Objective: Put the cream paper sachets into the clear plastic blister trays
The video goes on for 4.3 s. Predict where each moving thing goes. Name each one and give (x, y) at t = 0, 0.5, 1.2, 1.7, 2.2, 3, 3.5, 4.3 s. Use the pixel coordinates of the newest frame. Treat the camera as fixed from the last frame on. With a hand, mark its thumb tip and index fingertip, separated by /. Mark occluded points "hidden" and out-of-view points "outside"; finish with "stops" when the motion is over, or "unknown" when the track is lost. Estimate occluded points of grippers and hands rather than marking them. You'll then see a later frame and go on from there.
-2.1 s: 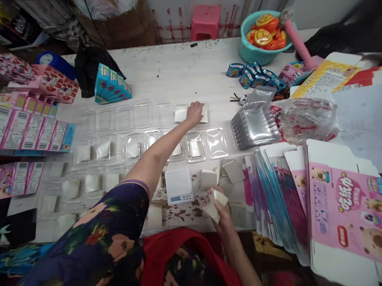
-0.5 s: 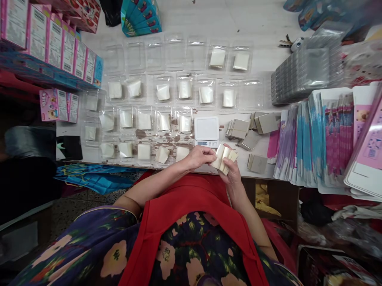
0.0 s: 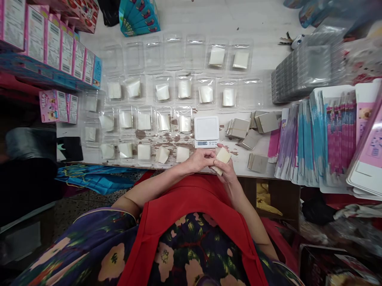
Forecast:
thick stack of cream paper sachets: (222, 159) (224, 157) (221, 162) (228, 157) (222, 161) (218, 162) (214, 166) (219, 161)
small bundle of cream paper sachets: hidden (214, 157) (207, 137) (209, 128) stops
left hand: (217, 162)/(215, 163) (214, 157)/(211, 158) (204, 136)/(204, 134) (210, 132)/(209, 127) (218, 160)/(218, 162) (214, 161)/(213, 162) (207, 165)/(206, 167) (203, 140)/(204, 142)
right hand: (214, 161)/(220, 145) (216, 160)/(222, 146) (213, 164)/(218, 151) (221, 157)/(226, 145) (212, 164)/(217, 148) (211, 165)/(214, 149) (208, 169)/(211, 155) (211, 164)/(216, 151)

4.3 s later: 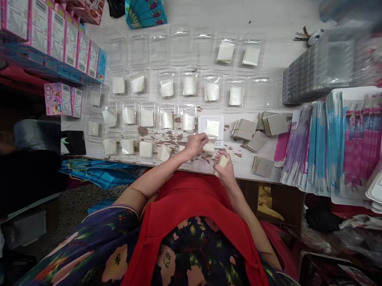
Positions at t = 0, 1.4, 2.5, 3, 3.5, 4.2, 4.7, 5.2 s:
left hand: (207, 141)/(208, 142) (206, 154)/(207, 154) (219, 166)/(220, 167) (215, 159)/(213, 159) (211, 142)/(212, 144) (208, 126)/(208, 127) (202, 125)/(202, 121) (198, 132)/(199, 130)
right hand: (214, 165)/(219, 153) (213, 165)/(220, 154) (212, 168)/(219, 153) (218, 166)/(224, 153) (215, 162)/(223, 150) (221, 163)/(228, 153) (220, 163)/(227, 153) (215, 163)/(222, 155)

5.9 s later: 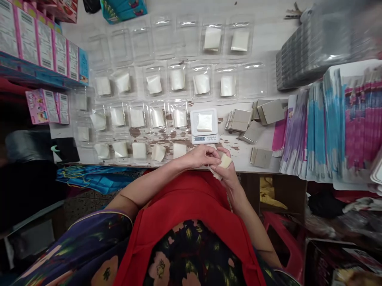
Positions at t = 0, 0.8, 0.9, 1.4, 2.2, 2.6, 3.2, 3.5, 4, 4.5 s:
thick stack of cream paper sachets: (224, 163) (218, 160) (219, 159) (216, 155) (225, 157) (219, 160) (221, 163) (226, 163) (229, 159) (239, 158)
small bundle of cream paper sachets: (205, 122) (205, 122) (205, 122) (205, 122) (205, 122) (205, 122) (205, 124) (206, 124) (204, 125) (252, 81)
left hand: (220, 163)/(218, 163) (213, 159)/(212, 160) (211, 157)/(211, 158) (207, 148)/(207, 148) (196, 122)/(194, 115) (202, 168)/(203, 169) (204, 124)/(206, 115) (204, 124)/(205, 118) (201, 123)/(202, 124) (249, 83)/(250, 77)
right hand: (211, 166)/(219, 148) (207, 164)/(215, 146) (210, 162)/(217, 146) (207, 159)/(214, 145) (215, 159)/(222, 148) (210, 161)/(216, 152) (214, 162)/(219, 154) (218, 161)/(223, 154) (221, 157)/(226, 150) (233, 155)/(236, 149)

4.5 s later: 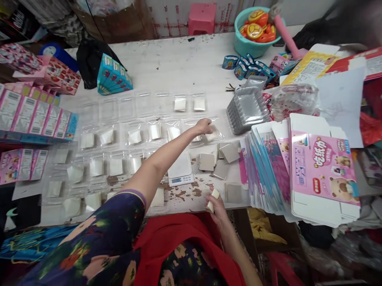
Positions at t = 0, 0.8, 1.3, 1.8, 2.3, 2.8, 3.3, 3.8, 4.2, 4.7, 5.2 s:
thick stack of cream paper sachets: (214, 198) (214, 193) (189, 202) (182, 209) (186, 208) (183, 208) (193, 201) (191, 199) (193, 201) (196, 202) (185, 206)
small bundle of cream paper sachets: hidden hidden hidden hidden hidden hidden (184, 198) (184, 197) (179, 169) (180, 165) (178, 165)
left hand: (209, 134)/(209, 130) (205, 188)/(205, 183) (182, 210)/(181, 210) (174, 217)/(174, 220) (176, 212)/(175, 212) (180, 211)/(181, 206) (180, 198)/(183, 194) (183, 193)/(185, 191) (177, 169)/(180, 167) (175, 163)/(177, 157) (181, 212)/(180, 214)
right hand: (206, 196)/(211, 188) (206, 190)/(212, 180) (179, 202)/(188, 187) (172, 209)/(182, 193) (180, 208)/(186, 192) (178, 215)/(181, 201) (184, 204)/(190, 191) (184, 201)/(188, 194) (186, 201)/(190, 192) (188, 199)/(193, 190) (176, 204)/(184, 195)

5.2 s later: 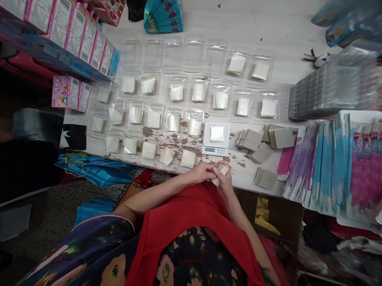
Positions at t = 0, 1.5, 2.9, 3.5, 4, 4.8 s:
thick stack of cream paper sachets: (222, 173) (222, 167) (224, 180) (231, 179) (230, 182) (227, 171)
left hand: (217, 177)/(215, 178) (209, 158)/(209, 159) (204, 176)/(206, 177) (223, 181)/(223, 181) (221, 186)/(220, 188) (219, 165)/(218, 165)
right hand: (215, 169)/(221, 163) (214, 169)/(218, 161) (222, 171)/(226, 166) (226, 174)/(231, 167) (223, 179)/(228, 168) (220, 172)/(225, 163)

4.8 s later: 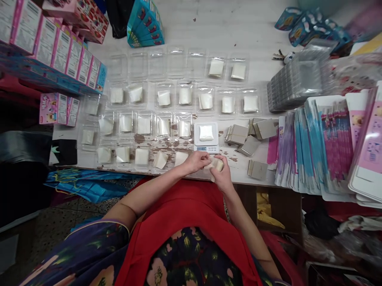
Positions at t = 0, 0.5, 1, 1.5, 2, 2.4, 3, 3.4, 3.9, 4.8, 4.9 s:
thick stack of cream paper sachets: (218, 165) (228, 169) (227, 169) (222, 170) (226, 169) (230, 161) (225, 157) (226, 153) (222, 145) (221, 155) (220, 156)
small bundle of cream paper sachets: (206, 133) (206, 133) (206, 133) (206, 133) (207, 133) (207, 132) (192, 65) (195, 66) stops
left hand: (209, 161)/(210, 160) (203, 131)/(203, 133) (195, 134)/(193, 133) (189, 145)/(190, 145) (206, 132)/(205, 126) (204, 130)/(206, 130) (187, 67)/(188, 65) (194, 65)/(199, 62) (207, 123)/(206, 122) (211, 160)/(211, 161) (210, 158)/(209, 159)
right hand: (211, 167)/(215, 157) (220, 167)/(224, 158) (219, 168)/(223, 159) (214, 167)/(219, 161) (219, 164)/(224, 159) (222, 158)/(227, 153) (220, 151)/(222, 146) (221, 146)/(224, 141) (215, 139)/(219, 137) (213, 152)/(218, 144) (215, 153)/(220, 144)

